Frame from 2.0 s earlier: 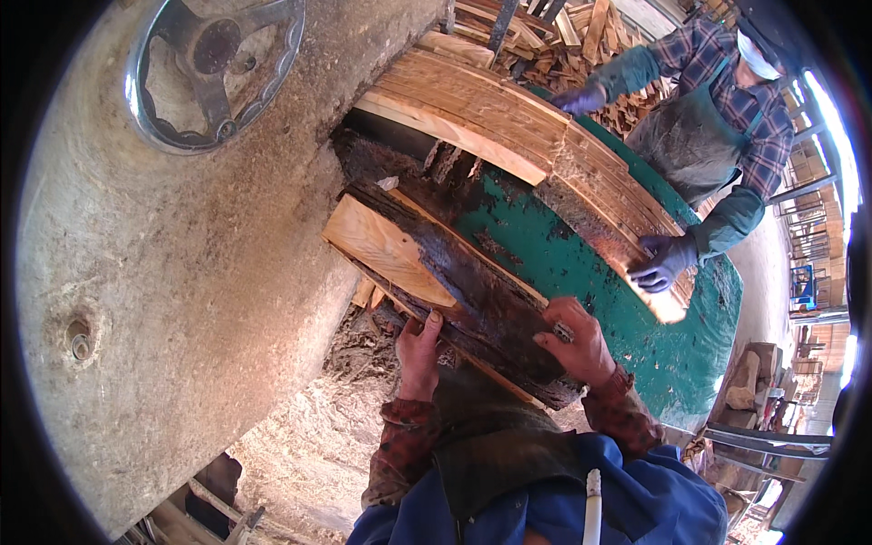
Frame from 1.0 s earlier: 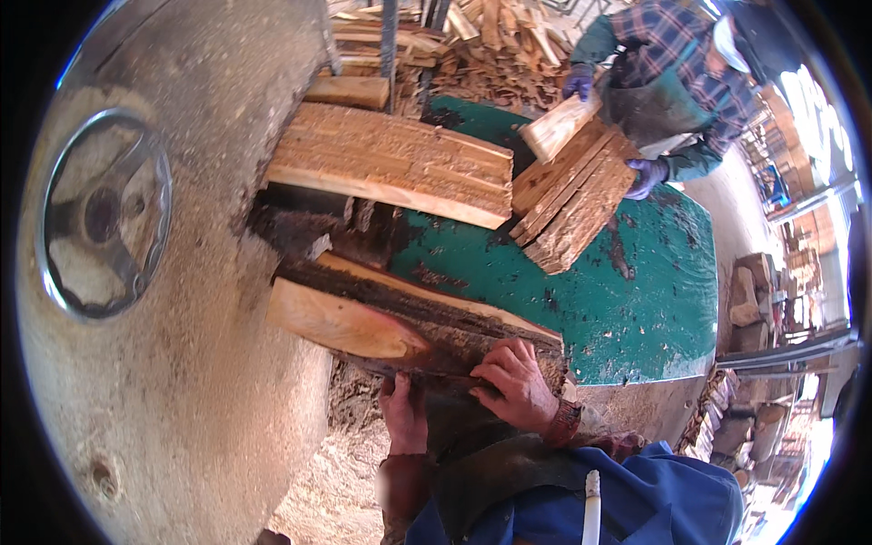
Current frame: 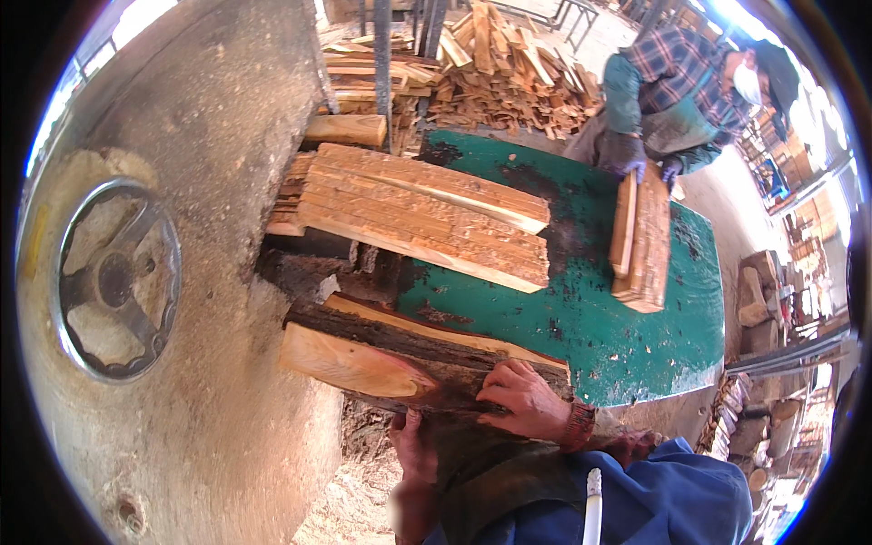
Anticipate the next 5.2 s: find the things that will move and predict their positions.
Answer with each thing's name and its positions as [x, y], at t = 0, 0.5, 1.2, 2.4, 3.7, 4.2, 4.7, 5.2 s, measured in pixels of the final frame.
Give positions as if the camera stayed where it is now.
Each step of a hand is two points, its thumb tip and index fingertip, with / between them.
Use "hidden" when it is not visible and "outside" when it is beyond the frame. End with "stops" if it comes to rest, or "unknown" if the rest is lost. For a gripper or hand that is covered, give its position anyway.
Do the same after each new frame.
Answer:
bundle of bark-covered wood slabs: [420, 365] [409, 368] [401, 365] [401, 366] [413, 378] [418, 379] [432, 400] [431, 398]
narrow bark slab with orange patch: hidden hidden hidden [367, 264] [436, 337] [458, 345] [480, 386] [473, 393]
left hand: [415, 410]/[413, 394] [422, 407]/[414, 393] [423, 406]/[416, 393] [425, 403]/[416, 391] [398, 409]/[401, 396] [400, 398]/[404, 395] [404, 415]/[413, 414] [394, 410]/[410, 397]
right hand: [486, 421]/[483, 399] [487, 405]/[478, 383] [451, 372]/[441, 349] [408, 269]/[411, 258] [462, 336]/[459, 332] [482, 363]/[482, 358] [492, 416]/[500, 406] [482, 425]/[484, 404]

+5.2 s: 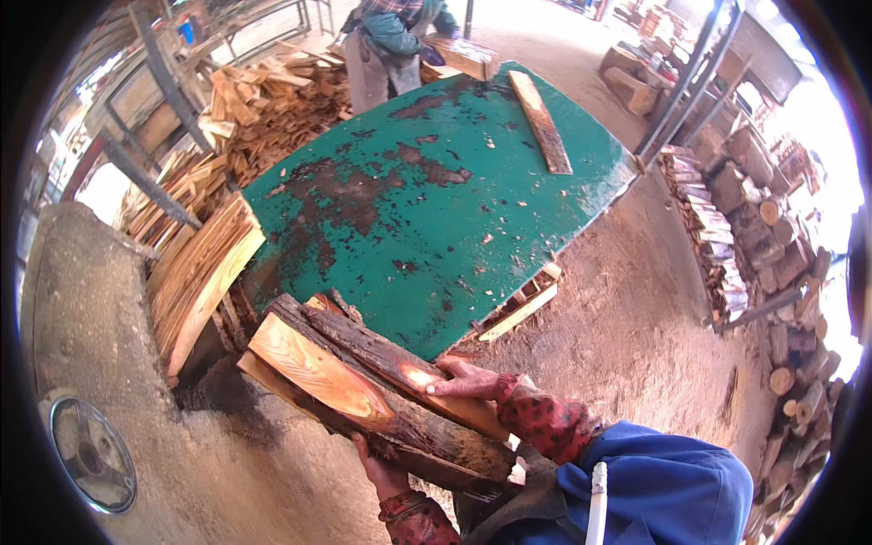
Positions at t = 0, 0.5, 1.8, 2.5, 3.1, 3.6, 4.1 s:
bundle of bark-covered wood slabs: [375, 402] [392, 404] [649, 228] [681, 198] [690, 178] [704, 185] [709, 198]
narrow bark slab with orange patch: [406, 371] [421, 377] [662, 250] [692, 218] [700, 198] [714, 203] [717, 215]
left hand: [351, 434]/[366, 413] [361, 437]/[378, 414] [644, 224]/[641, 233] [677, 190]/[669, 194] [691, 165]/[690, 174] [704, 170]/[704, 178] [709, 183]/[706, 190]
right hand: [429, 391]/[430, 371] [449, 416]/[448, 379] [694, 259]/[690, 259] [716, 215]/[712, 218] [716, 188]/[716, 194] [722, 188]/[723, 196] [717, 197]/[718, 208]

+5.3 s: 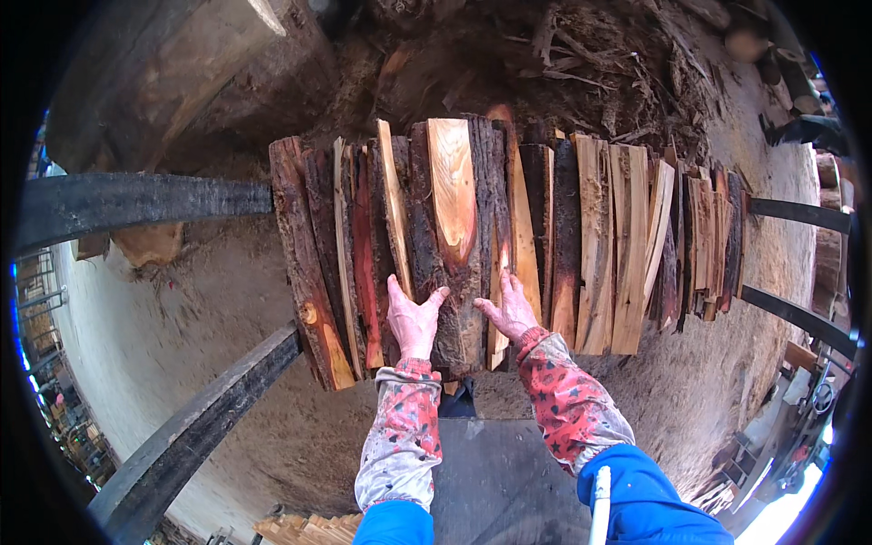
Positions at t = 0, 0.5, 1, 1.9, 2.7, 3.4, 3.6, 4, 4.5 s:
left hand: [447, 291]/[389, 276] [442, 309]/[387, 286] [458, 460]/[430, 452] [461, 413]/[445, 417] [642, 418]/[630, 404] [732, 409]/[727, 396] [719, 443]/[716, 429] [687, 476]/[688, 468] [680, 497]/[681, 494]
right hand: [476, 303]/[507, 269] [494, 371]/[507, 339] [560, 407]/[564, 385] [565, 500]/[559, 501] [600, 503]/[590, 503] [624, 521]/[615, 518] [619, 540]/[610, 537] outside outside

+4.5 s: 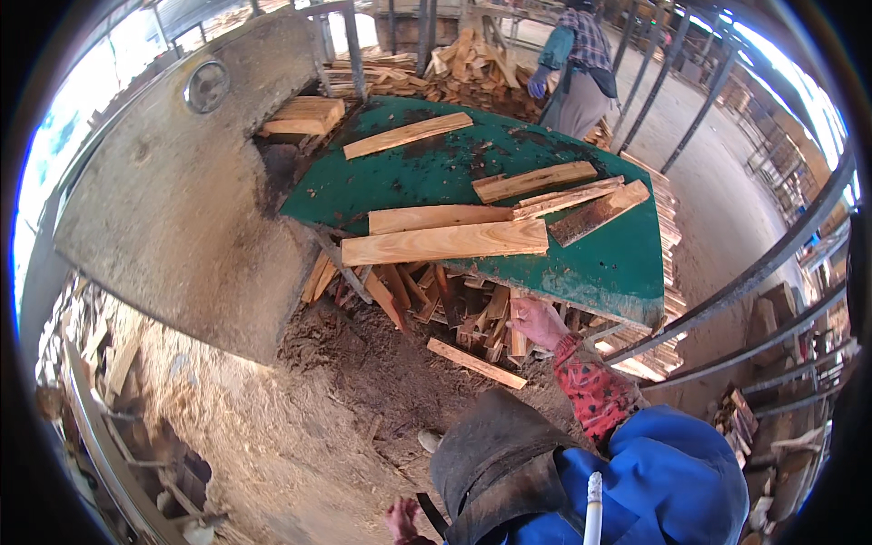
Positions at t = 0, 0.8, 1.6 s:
long pale wooden plank: [444, 243] [437, 253] [392, 258]
left hand: [399, 497]/[403, 500] [423, 325]/[429, 330] [389, 265]/[391, 265]
right hand: [513, 321]/[513, 305] [474, 273]/[468, 234] [457, 246]/[448, 214]

